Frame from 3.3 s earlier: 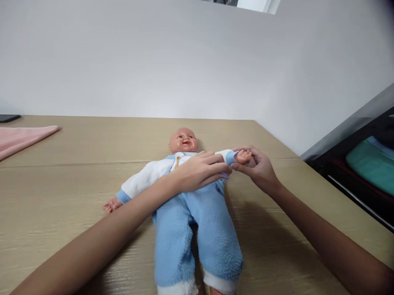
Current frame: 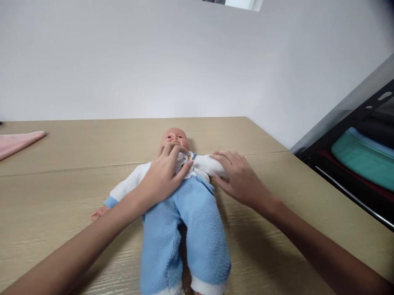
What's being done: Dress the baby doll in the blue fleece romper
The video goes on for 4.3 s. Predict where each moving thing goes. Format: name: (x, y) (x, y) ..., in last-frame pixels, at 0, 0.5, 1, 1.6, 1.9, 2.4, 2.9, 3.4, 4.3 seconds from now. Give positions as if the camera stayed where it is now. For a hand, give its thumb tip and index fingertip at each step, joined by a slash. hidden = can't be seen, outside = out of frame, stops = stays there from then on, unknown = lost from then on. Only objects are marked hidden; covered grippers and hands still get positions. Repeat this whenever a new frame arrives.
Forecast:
blue fleece romper: (183, 207) (184, 205) (188, 201) (186, 202) (185, 203) (187, 203) (187, 203) (188, 201) (184, 203)
left hand: (190, 162)/(189, 156) (155, 186)/(152, 181) (146, 175)/(152, 178) (147, 182)/(147, 181) outside/(200, 248) outside/(210, 263) outside/(212, 291) outside (211, 166)/(207, 157)
right hand: (216, 174)/(211, 160) (214, 174)/(211, 178) (210, 170)/(208, 170) (209, 180)/(209, 178) (210, 180)/(209, 178) (208, 179)/(208, 181) (209, 181)/(210, 176) (225, 170)/(226, 154) (231, 168)/(226, 156)

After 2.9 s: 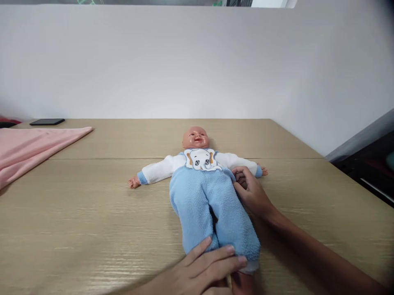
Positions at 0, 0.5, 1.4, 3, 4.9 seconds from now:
baby doll in white outfit: (201, 174) (202, 172) (204, 174) (176, 159) (172, 159)
blue fleece romper: (208, 197) (209, 196) (204, 199) (171, 189) (162, 190)
left hand: outside/(231, 283) outside/(236, 287) (233, 165)/(229, 156) unknown
right hand: (230, 180)/(230, 176) (246, 171)/(248, 156) (255, 168)/(250, 157) (188, 172)/(191, 165) (194, 175)/(193, 173)

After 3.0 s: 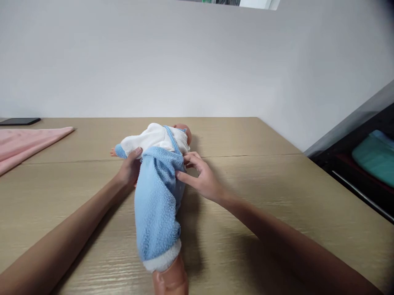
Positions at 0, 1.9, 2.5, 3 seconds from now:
blue fleece romper: (160, 190) (151, 191) (153, 191) (155, 190)
right hand: (175, 173)/(178, 165) (182, 175)/(182, 173) (183, 163)/(183, 152) (144, 149)/(154, 148)

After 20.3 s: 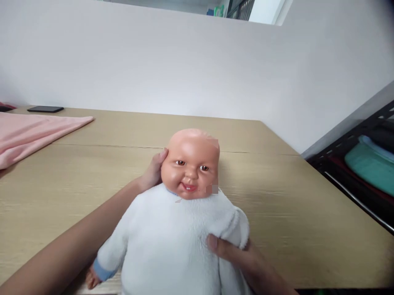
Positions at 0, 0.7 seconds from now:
baby doll in white outfit: (179, 254) (185, 181)
left hand: (167, 148)/(192, 158) (178, 128)/(194, 135)
right hand: (206, 236)/(198, 210) (221, 175)/(218, 190)

